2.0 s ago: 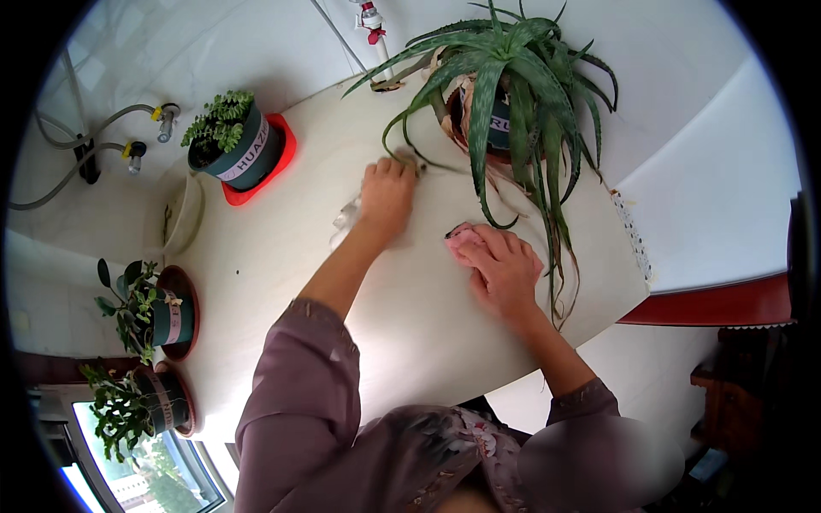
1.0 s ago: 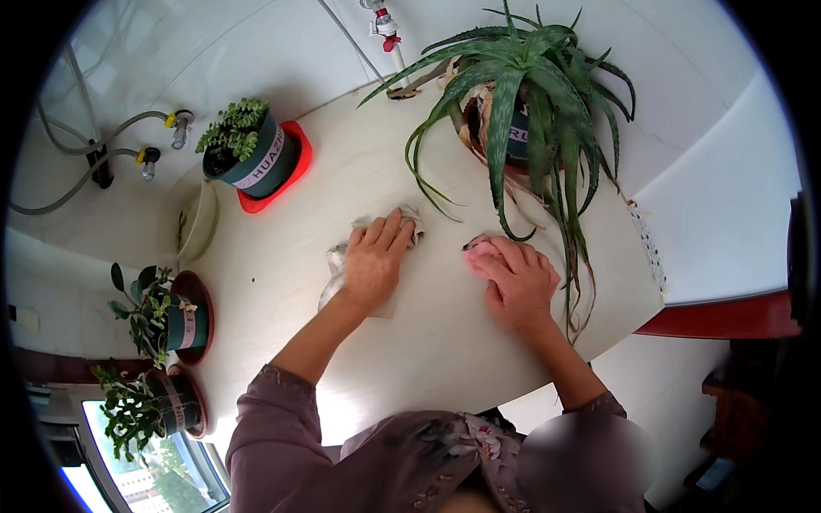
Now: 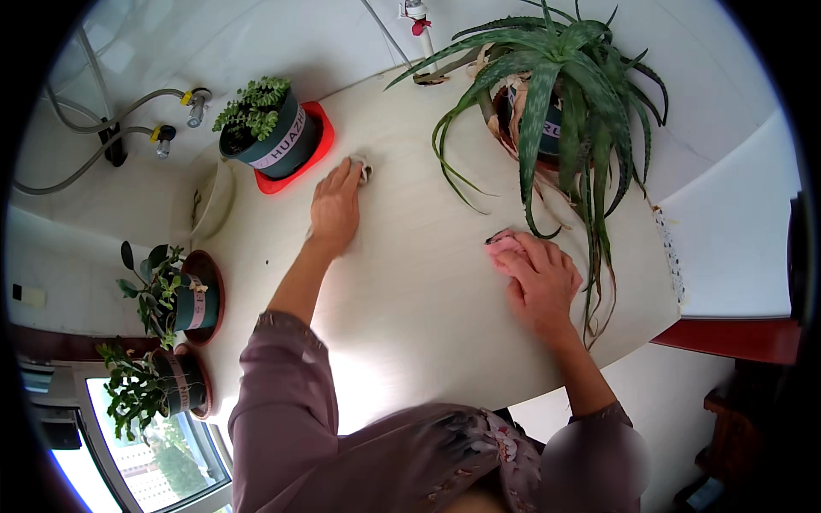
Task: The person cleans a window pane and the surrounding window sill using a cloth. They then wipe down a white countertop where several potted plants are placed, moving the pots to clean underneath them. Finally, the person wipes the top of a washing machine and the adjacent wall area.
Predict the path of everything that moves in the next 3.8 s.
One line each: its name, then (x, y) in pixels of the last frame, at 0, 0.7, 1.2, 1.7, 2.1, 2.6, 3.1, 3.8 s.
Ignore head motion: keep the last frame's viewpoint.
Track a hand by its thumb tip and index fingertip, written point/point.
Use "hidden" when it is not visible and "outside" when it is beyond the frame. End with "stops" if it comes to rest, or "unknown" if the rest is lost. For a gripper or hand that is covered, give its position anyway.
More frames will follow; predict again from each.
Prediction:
beige cloth: (346, 192) (364, 199) (362, 133) (433, 241) (410, 297) (458, 214) (497, 353) (470, 331)
pink cloth: (511, 251) (510, 248) (512, 250) (515, 247) (576, 313) (604, 305) stops
left hand: (352, 189)/(359, 167) (380, 185)/(371, 161) (370, 111)/(367, 97) (459, 218)/(470, 193) (412, 296)/(434, 272) (482, 196)/(487, 174) (524, 335)/(546, 311) (509, 319)/(518, 293)
right hand: (524, 280)/(508, 256) (521, 280)/(508, 255) (526, 281)/(518, 241) (527, 268)/(524, 239) (588, 331)/(585, 310) (606, 324)/(613, 302) (617, 316)/(617, 295) (615, 313)/(614, 291)

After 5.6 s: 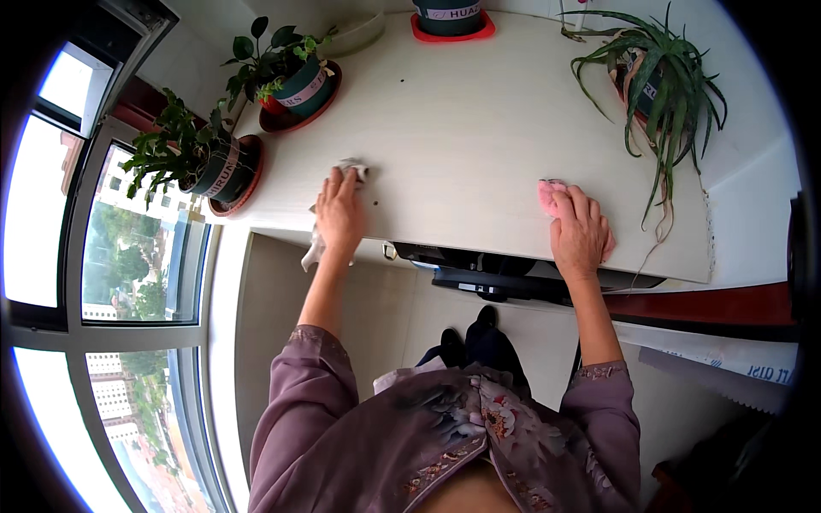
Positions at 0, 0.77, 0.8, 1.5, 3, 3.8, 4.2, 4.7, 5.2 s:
beige cloth: (336, 209) (350, 137) (327, 135) (413, 200) (687, 257) (658, 180) (648, 193) (678, 252) (657, 250)
pink cloth: (557, 201) (560, 203) (561, 203) (562, 203) (636, 397) (630, 429) (622, 429) (612, 449) (623, 428)
left hand: (353, 193)/(351, 169) (352, 130)/(350, 113) (332, 137)/(330, 121) (432, 184)/(434, 160) (681, 270)/(696, 252) (669, 181)/(664, 157) (659, 190)/(651, 156) (675, 269)/(681, 241) (638, 267)/(662, 257)
right hand: (563, 217)/(561, 192) (571, 227)/(566, 200) (572, 229)/(568, 201) (569, 215)/(570, 189) (645, 398)/(650, 386) (641, 427)/(649, 418) (633, 428)/(641, 420) (621, 450)/(628, 443) (631, 427)/(638, 417)

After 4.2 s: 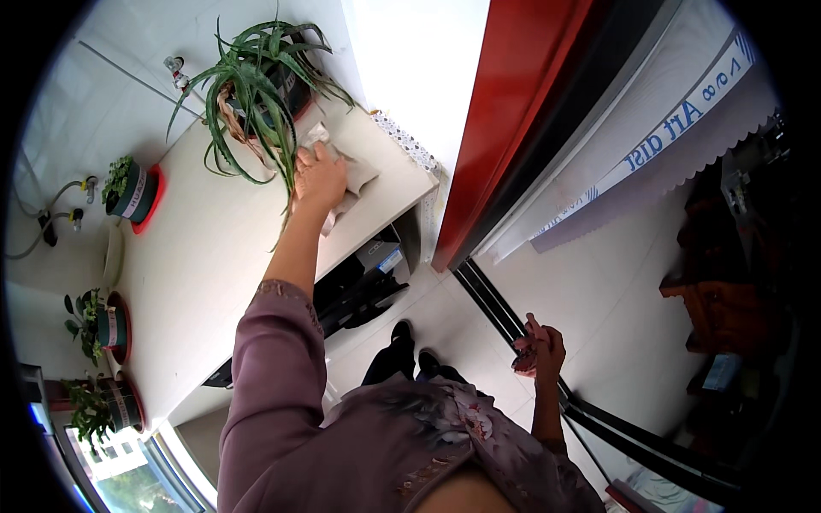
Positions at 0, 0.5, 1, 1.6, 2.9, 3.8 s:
beige cloth: (336, 173) (392, 192) (351, 224) (194, 353) (136, 369) (169, 352)
pink cloth: (527, 353) (541, 371) (521, 355) (510, 339) (386, 376) (243, 363)
left hand: (341, 160)/(313, 144) (403, 207)/(387, 179) (352, 252)/(361, 223) (182, 368)/(179, 350) (141, 371)/(132, 369) (171, 354)/(165, 351)
right hand: (539, 342)/(542, 328) (552, 364)/(555, 351) (530, 347)/(529, 333) (541, 320)/(524, 307) (397, 367)/(398, 348) (223, 376)/(223, 359)

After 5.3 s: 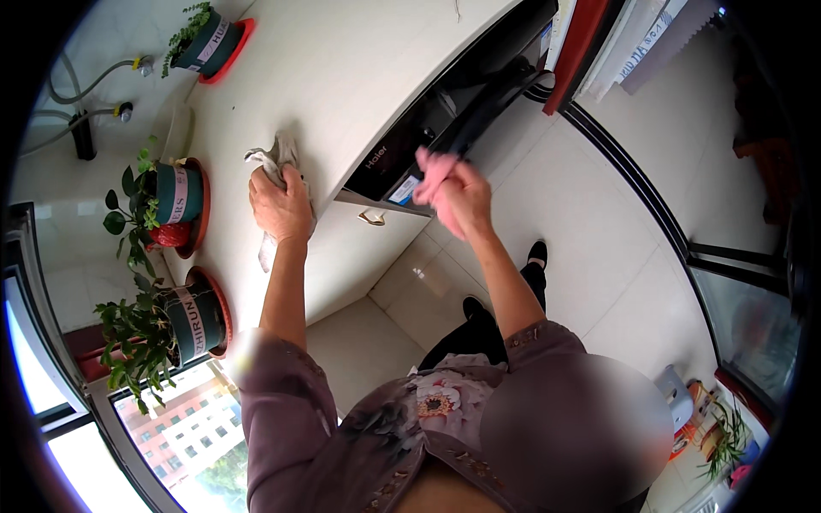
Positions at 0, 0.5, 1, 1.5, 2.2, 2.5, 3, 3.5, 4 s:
pink cloth: (440, 183) (361, 201) (415, 168) (455, 139) (459, 139) (395, 208) (496, 98) (415, 226) (403, 218)
right hand: (435, 179)/(433, 173) (366, 216)/(362, 205) (413, 175)/(419, 159) (441, 149)/(447, 123) (461, 135)/(464, 126) (394, 206)/(398, 198) (489, 114)/(489, 99) (421, 215)/(421, 207) (409, 208)/(428, 192)

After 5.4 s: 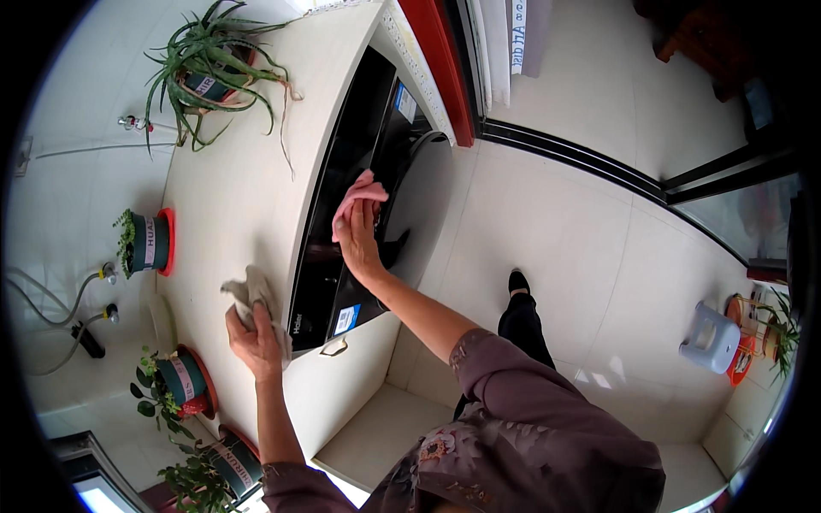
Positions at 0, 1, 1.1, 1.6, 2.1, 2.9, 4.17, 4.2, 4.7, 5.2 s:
beige cloth: (254, 305) (270, 246) (270, 243) (268, 245) (268, 247) (258, 257) (267, 224) (265, 227) (264, 220) (262, 221)
pink cloth: (358, 204) (391, 93) (407, 109) (418, 127) (379, 170) (443, 119) (429, 159) (412, 182) (395, 299) (432, 229)
left hand: (256, 304)/(244, 302) (289, 258)/(264, 242) (289, 255)/(265, 239) (288, 258)/(259, 243) (288, 260)/(259, 245) (278, 269)/(246, 252) (283, 232)/(259, 216) (283, 234)/(258, 218) (278, 224)/(254, 211) (278, 227)/(257, 211)
right hand: (337, 219)/(359, 188) (383, 79)/(382, 85) (397, 89)/(394, 93) (413, 123)/(414, 122) (371, 182)/(377, 167) (440, 119)/(444, 120) (408, 186)/(415, 169) (398, 201)/(406, 180) (379, 297)/(387, 281) (421, 222)/(425, 211)

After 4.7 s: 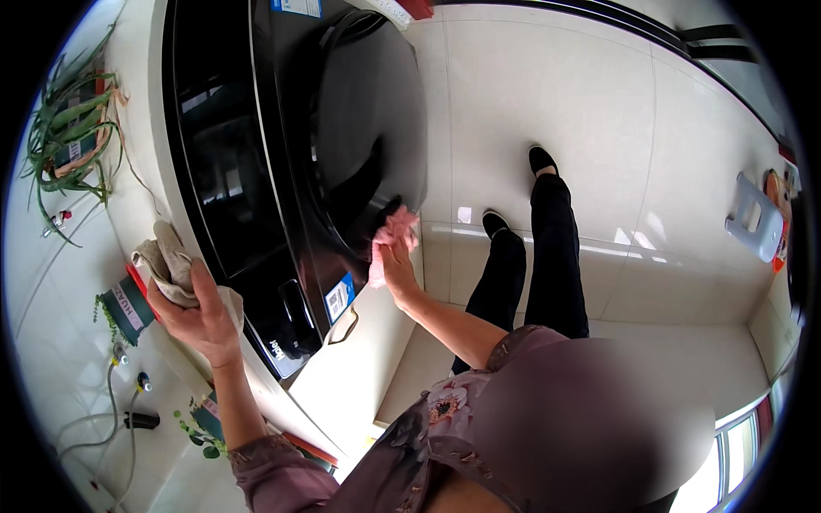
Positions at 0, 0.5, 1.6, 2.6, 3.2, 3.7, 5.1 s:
beige cloth: (173, 269) (170, 275) (173, 274) (165, 279) (163, 287) (164, 288) hidden
pink cloth: (393, 240) (412, 134) (381, 152) (395, 228) (397, 105) (423, 163) (375, 46)
left hand: (188, 265)/(160, 264) (188, 271)/(161, 264) (186, 265)/(161, 261) (178, 277)/(155, 269) (176, 290)/(152, 285) (177, 291)/(152, 286) (200, 292)/(158, 290)
right hand: (373, 246)/(377, 221) (394, 131)/(396, 115) (393, 175)/(388, 151) (385, 248)/(387, 226) (375, 129)/(383, 109) (421, 149)/(417, 141) (368, 71)/(379, 58)

